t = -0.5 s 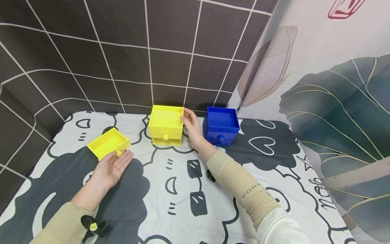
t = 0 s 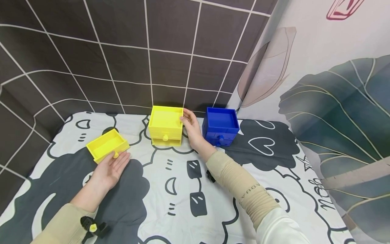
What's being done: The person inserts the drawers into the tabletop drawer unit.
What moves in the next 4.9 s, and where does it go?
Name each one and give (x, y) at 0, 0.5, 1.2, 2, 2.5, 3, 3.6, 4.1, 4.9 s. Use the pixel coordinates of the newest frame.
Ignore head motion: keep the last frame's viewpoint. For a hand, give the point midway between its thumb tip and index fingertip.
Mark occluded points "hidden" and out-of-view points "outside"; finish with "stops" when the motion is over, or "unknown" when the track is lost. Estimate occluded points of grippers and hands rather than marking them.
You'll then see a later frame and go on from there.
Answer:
small yellow drawer: (108, 146) (108, 147) (117, 150) (131, 153) (138, 155) (150, 156) (161, 156) (164, 153) (165, 151)
left hand: (120, 149) (119, 152) (126, 157) (139, 165) (146, 167) (156, 168) (165, 169) (168, 165) (168, 163)

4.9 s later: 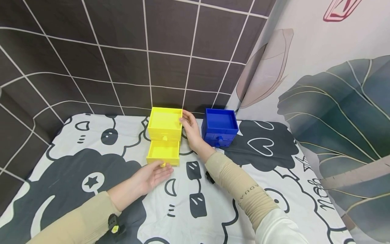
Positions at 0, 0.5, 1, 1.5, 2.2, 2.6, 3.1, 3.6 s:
small yellow drawer: (164, 152) (164, 151) (164, 150) (165, 148) (165, 145) stops
left hand: (167, 164) (167, 162) (167, 161) (169, 158) (170, 149) (171, 144) (171, 144) (165, 149)

